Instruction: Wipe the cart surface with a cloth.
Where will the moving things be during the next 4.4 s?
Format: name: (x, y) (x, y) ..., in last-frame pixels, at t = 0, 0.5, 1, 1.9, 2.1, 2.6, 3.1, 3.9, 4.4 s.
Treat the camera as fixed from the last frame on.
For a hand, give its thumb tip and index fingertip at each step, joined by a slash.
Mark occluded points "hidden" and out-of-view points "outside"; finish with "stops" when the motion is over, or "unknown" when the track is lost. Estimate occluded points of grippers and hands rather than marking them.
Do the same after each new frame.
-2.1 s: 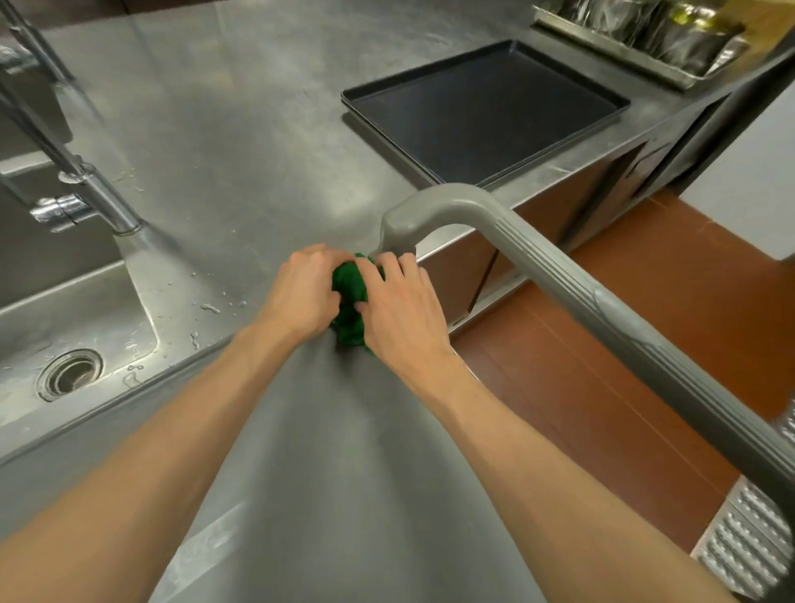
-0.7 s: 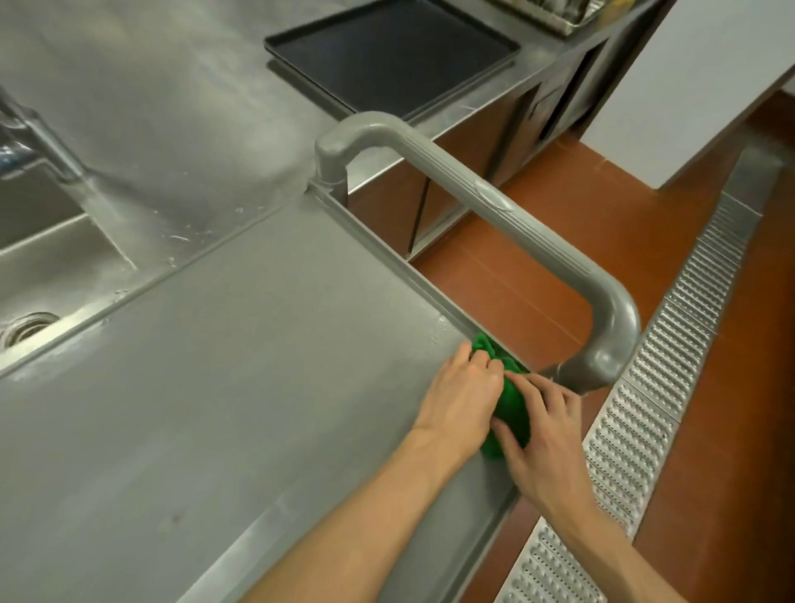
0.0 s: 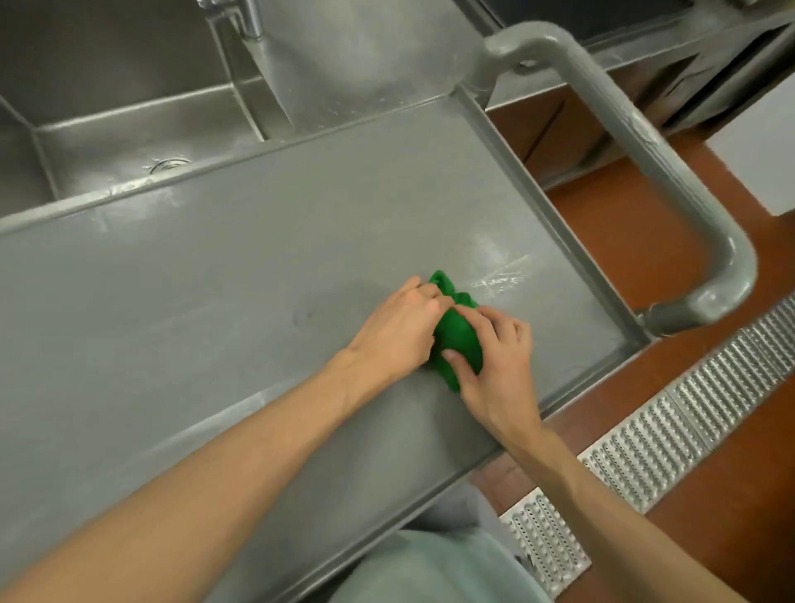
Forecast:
green cloth: (456, 336) (225, 450) outside outside outside (83, 233) (278, 167) (456, 163) outside
left hand: (421, 327)/(447, 307) (200, 502)/(200, 439) outside outside outside (58, 248)/(49, 214) (252, 171)/(249, 140) (431, 158)/(436, 127) outside
right hand: (446, 352)/(459, 308) (229, 480)/(211, 423) outside outside outside (97, 242)/(78, 200) (286, 182)/(280, 142) (460, 175)/(461, 139) outside

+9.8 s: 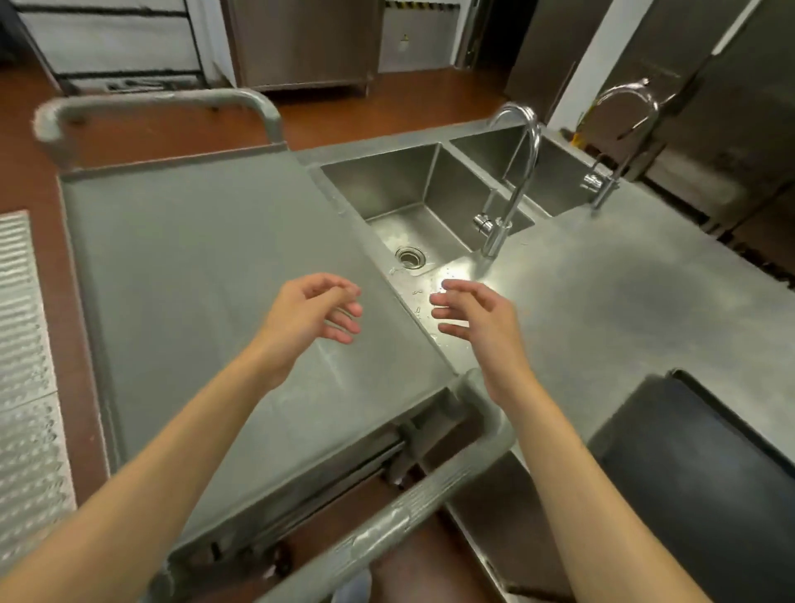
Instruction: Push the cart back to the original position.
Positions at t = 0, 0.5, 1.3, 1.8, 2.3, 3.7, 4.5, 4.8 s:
gray utility cart: (236, 305) (236, 305) (240, 294) (169, 318) (16, 307) outside outside outside
left hand: (352, 295)/(359, 296) (326, 492)/(324, 500) (315, 595)/(260, 602) outside outside outside outside unknown
right hand: (446, 300)/(441, 290) (421, 440)/(414, 433) (393, 519)/(401, 493) (287, 589)/(298, 558) (83, 590)/(83, 559) outside outside outside

